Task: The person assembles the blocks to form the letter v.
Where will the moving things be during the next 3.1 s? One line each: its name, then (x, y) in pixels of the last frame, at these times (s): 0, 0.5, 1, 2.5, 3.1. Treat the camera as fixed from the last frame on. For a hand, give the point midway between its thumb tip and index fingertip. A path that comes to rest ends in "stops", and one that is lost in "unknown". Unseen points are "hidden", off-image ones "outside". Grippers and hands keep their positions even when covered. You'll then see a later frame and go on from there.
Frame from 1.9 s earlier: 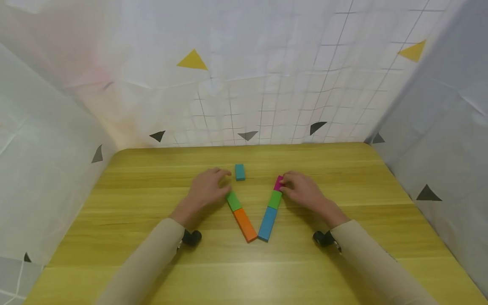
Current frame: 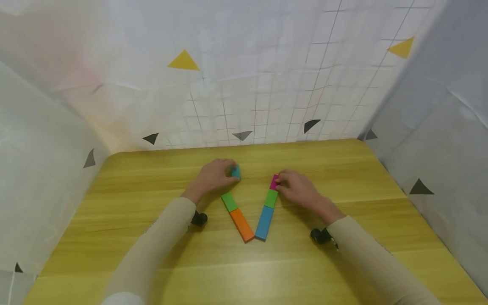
teal block: (236, 172) (236, 173) (229, 173) (219, 184) (219, 185)
left hand: (243, 174) (243, 175) (238, 176) (226, 186) (227, 186)

